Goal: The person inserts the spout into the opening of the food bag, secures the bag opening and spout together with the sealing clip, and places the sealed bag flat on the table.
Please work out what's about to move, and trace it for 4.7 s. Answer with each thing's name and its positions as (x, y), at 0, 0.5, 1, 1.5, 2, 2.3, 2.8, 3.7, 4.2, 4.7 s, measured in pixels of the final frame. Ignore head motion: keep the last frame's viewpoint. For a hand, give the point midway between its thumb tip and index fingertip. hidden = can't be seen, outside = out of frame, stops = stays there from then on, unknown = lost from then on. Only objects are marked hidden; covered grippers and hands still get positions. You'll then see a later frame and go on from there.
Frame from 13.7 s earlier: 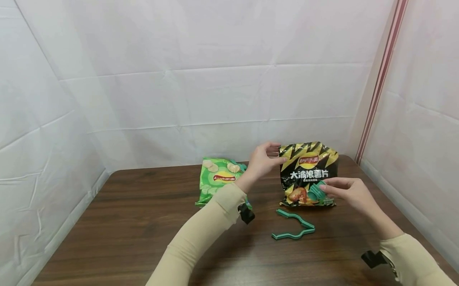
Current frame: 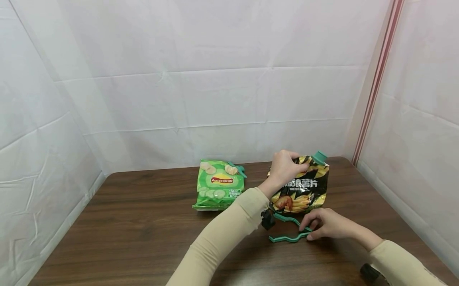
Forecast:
teal hinged sealing clip: (293, 230) (294, 230) (295, 229) (300, 221) (312, 211) (319, 203) (328, 194) (348, 180) (337, 169) (328, 166)
right hand: (296, 228) (299, 229) (304, 228) (309, 220) (322, 213) (330, 207) (338, 199) (357, 189) (347, 180) (336, 177)

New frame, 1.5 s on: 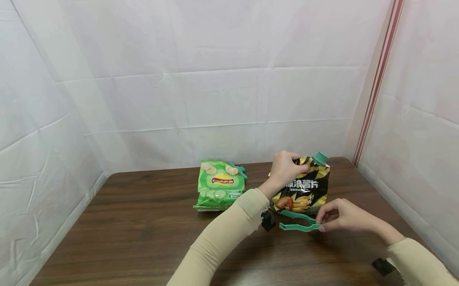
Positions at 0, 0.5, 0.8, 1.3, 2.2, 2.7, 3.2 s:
teal hinged sealing clip: (301, 222) (312, 212) (320, 204) (328, 194) (349, 181) (337, 170) (329, 167)
right hand: (310, 221) (323, 214) (330, 208) (338, 200) (358, 190) (348, 181) (337, 177)

